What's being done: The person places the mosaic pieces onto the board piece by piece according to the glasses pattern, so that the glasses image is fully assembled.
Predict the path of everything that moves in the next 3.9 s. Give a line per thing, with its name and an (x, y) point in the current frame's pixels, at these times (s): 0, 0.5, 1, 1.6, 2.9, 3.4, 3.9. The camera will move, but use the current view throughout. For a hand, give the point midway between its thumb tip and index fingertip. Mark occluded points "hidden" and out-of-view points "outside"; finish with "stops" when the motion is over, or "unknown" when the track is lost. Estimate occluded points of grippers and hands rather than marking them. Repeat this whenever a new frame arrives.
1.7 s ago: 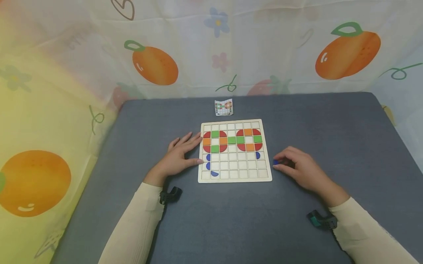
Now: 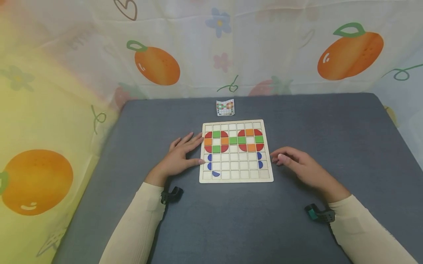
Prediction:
blue semicircle mosaic piece: (325, 188) (325, 188) (325, 188) (325, 188) (319, 173) (313, 170) (292, 169)
right hand: (270, 156) (304, 147) (313, 162) (313, 179) (311, 175) (309, 172) (288, 171)

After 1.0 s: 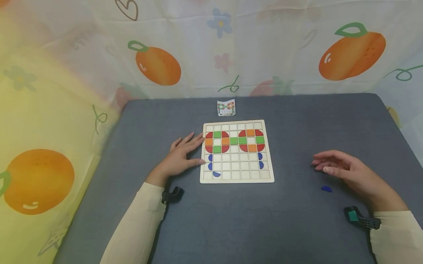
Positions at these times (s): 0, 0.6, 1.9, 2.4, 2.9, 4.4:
blue semicircle mosaic piece: (327, 189) (327, 189) (320, 174) (314, 171) (293, 170) hidden
right hand: (314, 163) (315, 180) (312, 176) (310, 173) (289, 172) unknown

